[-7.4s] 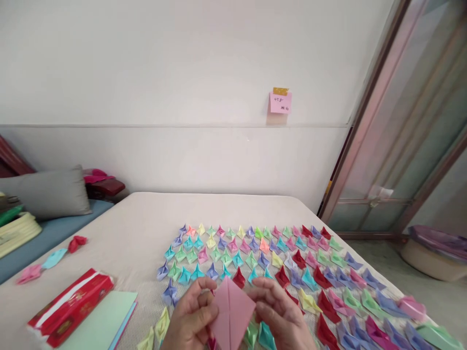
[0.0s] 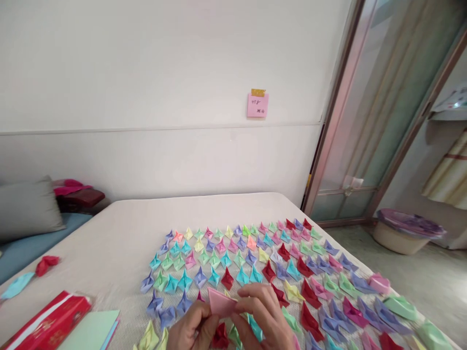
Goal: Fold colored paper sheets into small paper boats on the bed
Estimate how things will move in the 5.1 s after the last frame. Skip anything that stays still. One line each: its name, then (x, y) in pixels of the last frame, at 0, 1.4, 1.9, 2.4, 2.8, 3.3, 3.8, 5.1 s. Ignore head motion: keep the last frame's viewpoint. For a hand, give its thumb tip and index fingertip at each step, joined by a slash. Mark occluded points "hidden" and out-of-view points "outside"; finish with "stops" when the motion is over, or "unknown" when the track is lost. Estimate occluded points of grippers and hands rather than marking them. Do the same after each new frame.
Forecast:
pink folded paper sheet: (221, 304) (226, 325) (228, 328) (228, 322) (225, 325) (224, 317) (220, 325) (214, 319)
right hand: (239, 309)/(236, 313) (230, 320)/(230, 331) (234, 315)/(235, 323) (233, 313)/(242, 329) (228, 323)/(240, 325) (231, 318)/(237, 301) (215, 336)/(223, 334) (220, 349)/(218, 325)

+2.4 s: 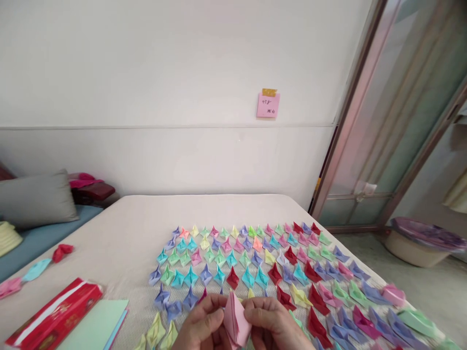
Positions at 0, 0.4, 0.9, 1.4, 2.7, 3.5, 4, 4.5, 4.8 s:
pink folded paper sheet: (236, 320) (233, 323) (231, 315) (227, 323) (222, 316) (231, 306) (231, 308) (229, 311) (232, 315)
left hand: (224, 306)/(230, 304) (229, 311)/(229, 318) (228, 309)/(220, 296) (220, 305)/(217, 329) (227, 309)/(226, 319) (225, 308)/(220, 304) (224, 312)/(218, 310) (224, 312)/(215, 316) (228, 315)/(229, 314)
right hand: (241, 311)/(250, 328) (236, 321)/(247, 324) (239, 316)/(244, 300) (223, 332)/(230, 331) (227, 346)/(225, 322) (231, 328)/(233, 290) (232, 328)/(235, 295) (233, 313)/(237, 311) (234, 311)/(242, 316)

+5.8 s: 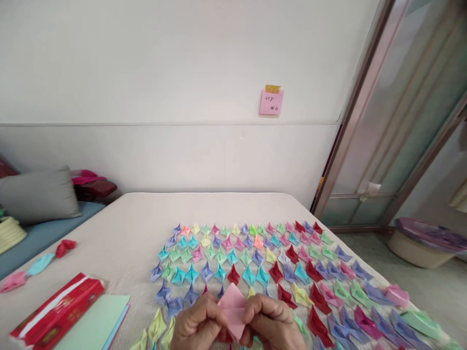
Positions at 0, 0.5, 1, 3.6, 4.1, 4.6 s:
pink folded paper sheet: (233, 310) (233, 308) (231, 301) (231, 289) (232, 292) (240, 302)
right hand: (242, 311)/(245, 320) (247, 319)/(243, 327) (243, 318)/(243, 330) (238, 289)/(244, 313) (238, 290)/(241, 312) (250, 287)/(239, 319)

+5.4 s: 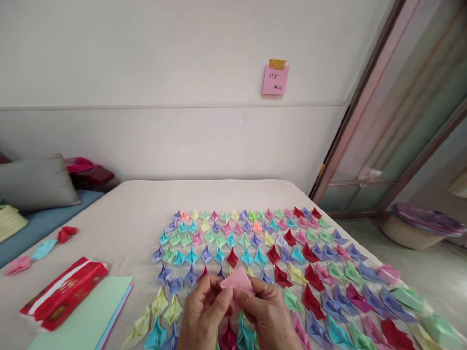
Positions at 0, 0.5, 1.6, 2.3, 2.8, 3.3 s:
pink folded paper sheet: (237, 284) (233, 289) (232, 283) (230, 283) (230, 287) (229, 292)
left hand: (231, 286)/(228, 296) (221, 280)/(221, 301) (227, 280)/(229, 287) (229, 279)/(226, 291) (229, 282)/(223, 289) (223, 280)/(225, 286)
right hand: (232, 289)/(236, 306) (228, 290)/(228, 301) (236, 278)/(236, 288) (237, 279)/(246, 292) (237, 281)/(241, 285) (232, 291)/(229, 300)

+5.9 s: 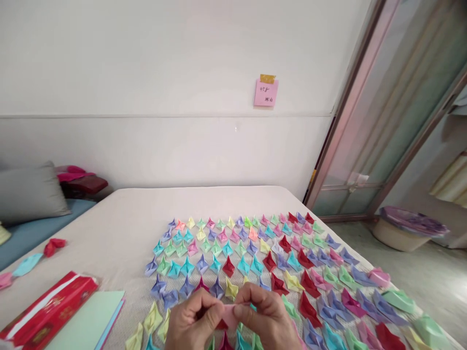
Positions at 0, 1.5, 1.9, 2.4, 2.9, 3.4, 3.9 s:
pink folded paper sheet: (229, 315) (229, 302) (235, 307) (229, 319) (234, 317) (231, 306) (228, 310)
left hand: (224, 300)/(222, 322) (225, 302)/(232, 314) (227, 311)/(231, 327) (226, 310)/(224, 312) (230, 310)/(223, 319) (230, 304)/(220, 288) (228, 296)/(230, 313)
right hand: (233, 305)/(240, 316) (237, 304)/(239, 314) (235, 309)/(235, 315) (232, 327)/(233, 325) (237, 318)/(241, 315) (239, 308)/(241, 299) (224, 320)/(231, 303)

